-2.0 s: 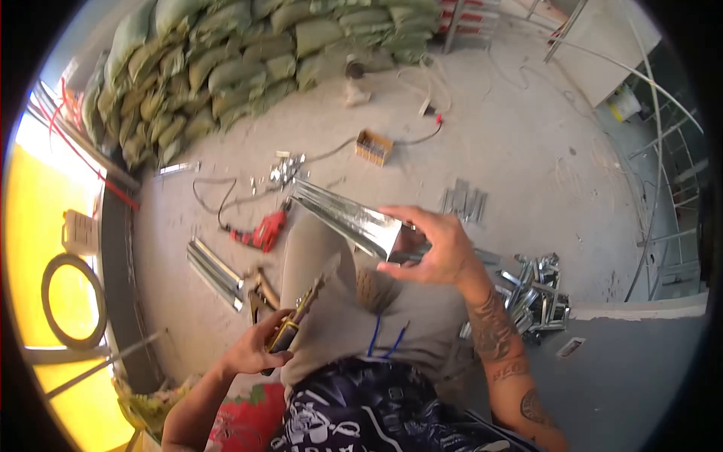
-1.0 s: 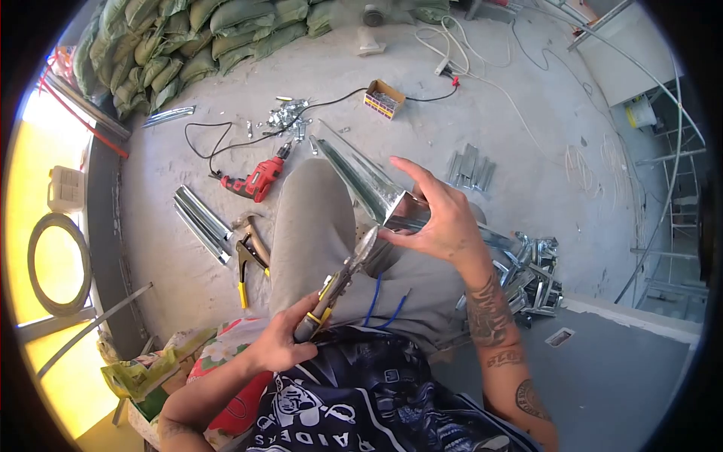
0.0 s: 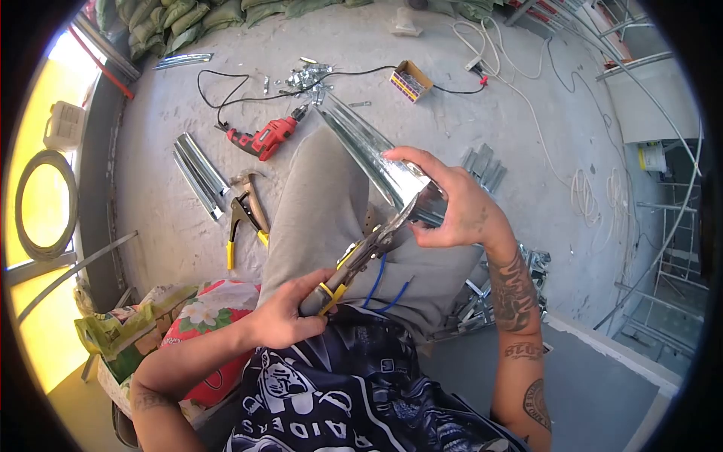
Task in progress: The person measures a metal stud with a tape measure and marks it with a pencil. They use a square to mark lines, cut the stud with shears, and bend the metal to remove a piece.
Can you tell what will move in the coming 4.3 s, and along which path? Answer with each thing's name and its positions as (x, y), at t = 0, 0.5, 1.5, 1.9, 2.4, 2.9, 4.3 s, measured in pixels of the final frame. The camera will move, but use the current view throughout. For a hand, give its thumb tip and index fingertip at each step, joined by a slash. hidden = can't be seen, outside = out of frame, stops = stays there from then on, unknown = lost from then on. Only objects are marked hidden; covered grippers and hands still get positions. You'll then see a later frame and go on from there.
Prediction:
short metal stud piece: (371, 156) (370, 157) (345, 161) (320, 155) (201, 131) stops
long metal stud: (429, 214) (427, 214) (409, 215) (455, 253) (455, 253) (455, 253) (330, 199)
yellow-handled tin snips: (356, 260) (354, 258) (342, 246) (259, 218) (207, 182) (186, 204) (221, 250)
left hand: (319, 326)/(342, 294) (329, 308)/(336, 279) (330, 288)/(328, 266) (273, 259)/(271, 240) (237, 196)/(232, 191) (204, 212)/(201, 218) (291, 190)/(288, 185)
right hand: (420, 228)/(389, 158) (414, 226)/(386, 155) (400, 231)/(371, 162) (387, 242)/(359, 179) (321, 243)/(298, 197) (304, 224)/(296, 184) (366, 205)/(376, 162)

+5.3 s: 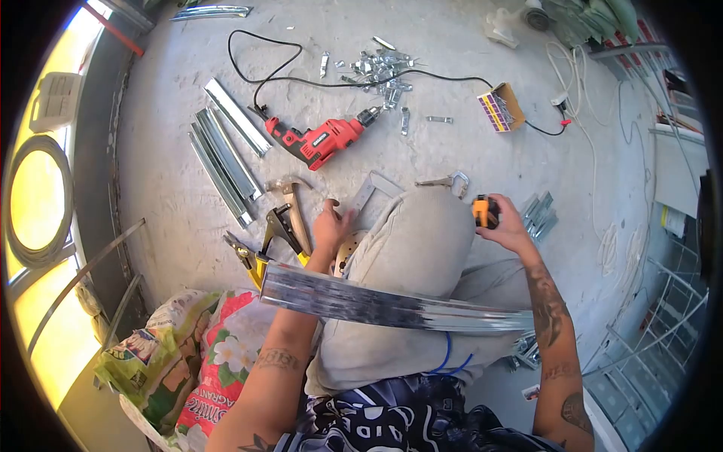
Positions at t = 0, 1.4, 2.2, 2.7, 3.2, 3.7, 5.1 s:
long metal stud: (395, 310) (395, 310) (431, 299) (467, 346) (468, 355) (448, 320) (496, 324)
orange and black tape measure: (486, 211) (520, 407) (543, 369) (504, 417) (508, 385) (539, 340) (529, 334)
short orange pencil: (334, 203) hidden hidden hidden hidden outside (585, 427)
left hand: (351, 215)/(338, 207) (335, 194)/(331, 191) (326, 302)/(335, 293) (425, 402)/(433, 380) (448, 377)/(445, 366) (239, 216)/(239, 211) (488, 325)/(491, 321)
right hand: (482, 230)/(487, 199) (514, 416)/(510, 386) (561, 377)/(552, 339) (487, 426)/(508, 398) (487, 395)/(520, 356) (536, 335)/(537, 327) (533, 329)/(533, 322)

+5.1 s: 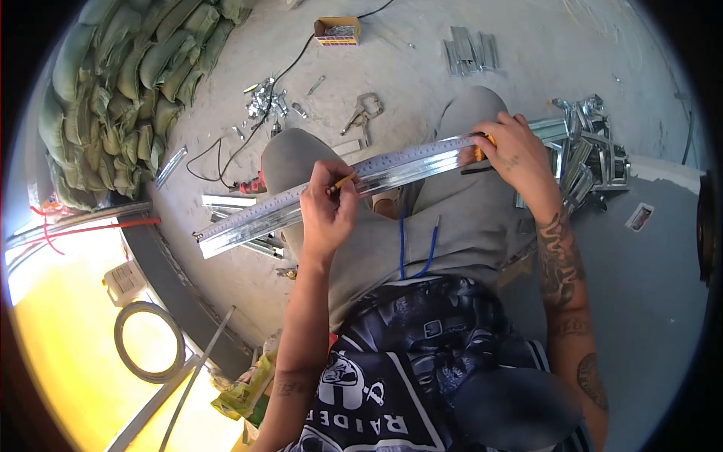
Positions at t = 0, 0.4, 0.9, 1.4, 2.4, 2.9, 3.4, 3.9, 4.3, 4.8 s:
long metal stud: (395, 172) (400, 173) (406, 171) (403, 170) (299, 219) (299, 219) (325, 207) (301, 186) (301, 182) (303, 180)
orange and black tape measure: (483, 148) (481, 147) (482, 148) (482, 147) (411, 110) (399, 113) stops
short orange pencil: (342, 182) (340, 195) (347, 196) (348, 194) hidden hidden hidden hidden (331, 146) hidden
steel L-shaped square: (348, 147) (348, 147) (348, 147) (348, 147) (348, 147) (348, 147) (256, 216) (162, 310) (265, 232) (310, 221)
left hand: (348, 181)/(348, 176) (352, 189)/(348, 185) (356, 191)/(350, 188) (355, 188)/(350, 189) (323, 253)/(325, 253) (328, 215)/(328, 213) (301, 215)/(308, 207) (206, 301)/(212, 298) (301, 260)/(307, 252) (327, 252)/(344, 256)
right hand: (479, 139)/(481, 133) (479, 138)/(480, 132) (479, 139)/(482, 138) (479, 137)/(480, 130) (416, 122)/(402, 100) (402, 125)/(386, 105) (385, 203)/(354, 168) (321, 207)/(287, 168) (337, 201)/(304, 168) (339, 192)/(299, 172)

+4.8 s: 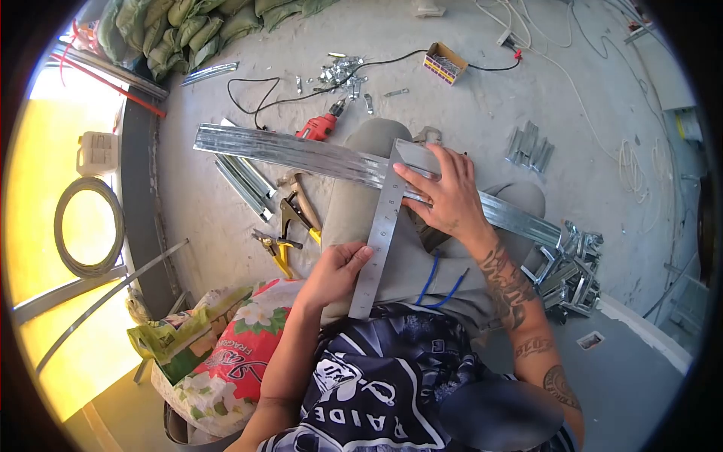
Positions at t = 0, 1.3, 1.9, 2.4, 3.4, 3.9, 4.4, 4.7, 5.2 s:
long metal stud: (378, 172) (394, 170) (370, 167) (358, 165) (330, 157) (368, 153) (448, 61) (462, 75) (438, 90)
yellow-handled tin snips: (272, 252) (272, 252) (272, 252) (272, 252) (272, 252) (261, 248) (327, 183) (399, 191) (393, 194)
short orange pencil: hidden (374, 160) (375, 238) (345, 213) (317, 191) stops
steel L-shaped square: (386, 215) (376, 215) (374, 201) (168, 200) (325, 207) (325, 207) hidden hidden hidden
left hand: (372, 248)/(377, 259) (372, 162)/(367, 156) (367, 240)/(371, 229) (201, 233)/(212, 228) (297, 212)/(271, 214) (268, 246)/(275, 250) (352, 259)/(337, 179) (397, 265)/(405, 207) (390, 268)/(394, 189)
right hand: (410, 203)/(397, 167) (403, 196)/(385, 163) (404, 198)/(385, 162) (403, 198)/(410, 163) (393, 201)/(406, 158) (397, 182)/(405, 145) (463, 94)/(502, 75) (495, 120)/(544, 105) (465, 139)/(508, 107)

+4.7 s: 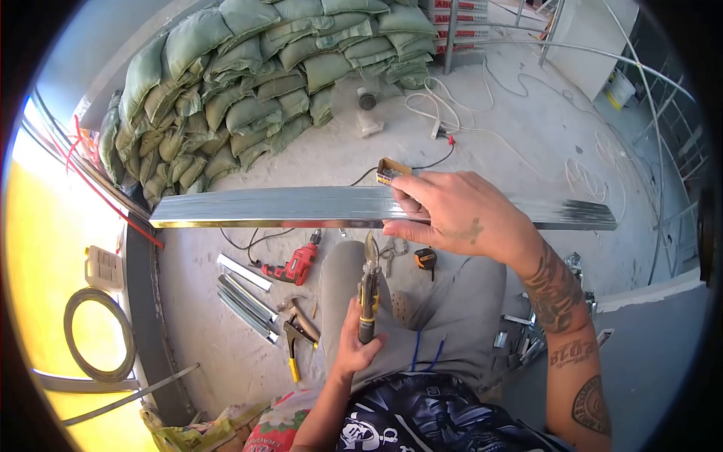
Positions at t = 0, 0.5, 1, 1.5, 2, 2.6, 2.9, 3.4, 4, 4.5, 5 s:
long metal stud: (378, 207) (369, 219) (364, 222) (349, 226) (341, 224) (388, 179) (348, 141) (339, 166) (335, 204) (339, 217) (340, 215)
yellow-handled tin snips: (369, 289) (366, 292) (362, 291) (349, 290) (343, 285) (247, 282) (270, 246) (290, 253) (346, 282) (351, 286) (351, 286)
left hand: (382, 340)/(377, 299) (378, 343)/(366, 288) (372, 349)/(357, 290) (346, 339)/(344, 316) (347, 320)/(336, 315) (290, 324)/(255, 297) (347, 304)/(327, 264) (341, 289)/(302, 248) (362, 331)/(343, 280) (368, 334)/(350, 279) (368, 336)/(354, 280)
right hand: (390, 231)/(424, 206) (383, 245)/(407, 216) (377, 245)/(403, 222) (365, 247)/(390, 234) (353, 245)/(381, 235) (401, 178)/(384, 156) (353, 176)/(335, 192) (335, 221)/(351, 199) (358, 227)/(389, 206) (365, 238)/(390, 211) (366, 238)/(388, 210)

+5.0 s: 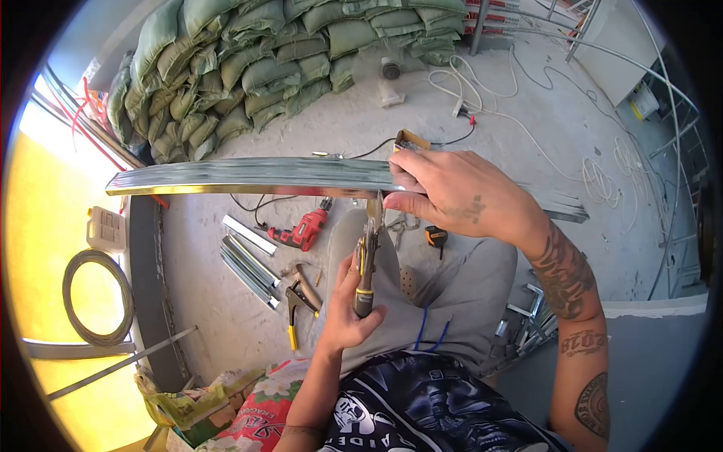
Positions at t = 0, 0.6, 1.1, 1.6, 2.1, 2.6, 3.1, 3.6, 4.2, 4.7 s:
long metal stud: (367, 179) (360, 188) (362, 194) (400, 210) (390, 266) (413, 251) (404, 270) (402, 267) (397, 271) (394, 271)
yellow-handled tin snips: (367, 255) (364, 256) (363, 256) (328, 264) (333, 258) (359, 328) (370, 328) (373, 326) (371, 322) (368, 316)
left hand: (379, 311)/(370, 250) (371, 293)/(360, 272) (368, 286)/(355, 287) (324, 308)/(300, 255) (324, 309)/(314, 252) (336, 381)/(350, 328) (356, 371)/(363, 358) (358, 366)/(356, 359) (364, 356)/(360, 346) (364, 344)/(355, 335)
right hand: (393, 205)/(418, 178) (388, 215)/(404, 193) (385, 216)/(400, 197) (422, 241)/(422, 219) (421, 295)/(398, 265) (434, 286)/(409, 222) (427, 301)/(399, 242) (425, 295)/(397, 241) (419, 299)/(391, 244) (416, 302)/(389, 242)

